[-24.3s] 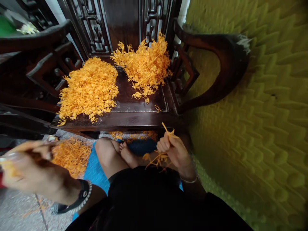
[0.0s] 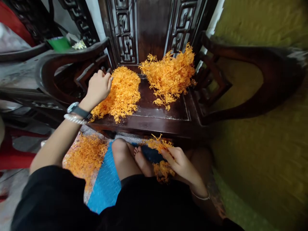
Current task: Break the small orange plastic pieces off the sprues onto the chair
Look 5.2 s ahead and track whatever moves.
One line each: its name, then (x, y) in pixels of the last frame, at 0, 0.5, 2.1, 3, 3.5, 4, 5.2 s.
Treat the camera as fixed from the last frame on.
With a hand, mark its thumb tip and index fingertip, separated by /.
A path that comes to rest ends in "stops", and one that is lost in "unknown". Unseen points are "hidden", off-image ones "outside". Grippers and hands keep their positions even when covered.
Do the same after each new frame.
orange plastic sprue with flower pieces: (161, 154) (165, 146) (175, 158) (150, 153) (146, 180) (145, 186) (160, 141)
left hand: (114, 79)/(110, 79) (121, 74)/(120, 65) (102, 132)/(99, 137) (153, 162)/(151, 157) (144, 194)/(142, 202) (142, 195)/(128, 215) (114, 105)/(111, 104)
right hand: (160, 148)/(164, 159) (163, 136)/(163, 145) (184, 153)/(189, 164) (150, 156)/(153, 162) (147, 194)/(157, 192) (148, 201)/(159, 197) (161, 139)/(165, 147)

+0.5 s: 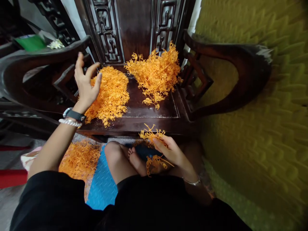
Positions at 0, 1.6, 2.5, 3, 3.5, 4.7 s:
orange plastic sprue with flower pieces: (155, 146) (166, 157) (141, 155) (138, 184) (136, 191) (150, 142)
left hand: (103, 76)/(101, 65) (85, 141)/(83, 146) (144, 164)/(143, 159) (135, 201)/(134, 209) (132, 203)/(119, 226) (101, 108)/(97, 107)
right hand: (152, 137)/(154, 145) (174, 151)/(179, 161) (141, 159)/(145, 163) (139, 199)/(150, 194) (140, 207)/(152, 199) (150, 139)/(155, 147)

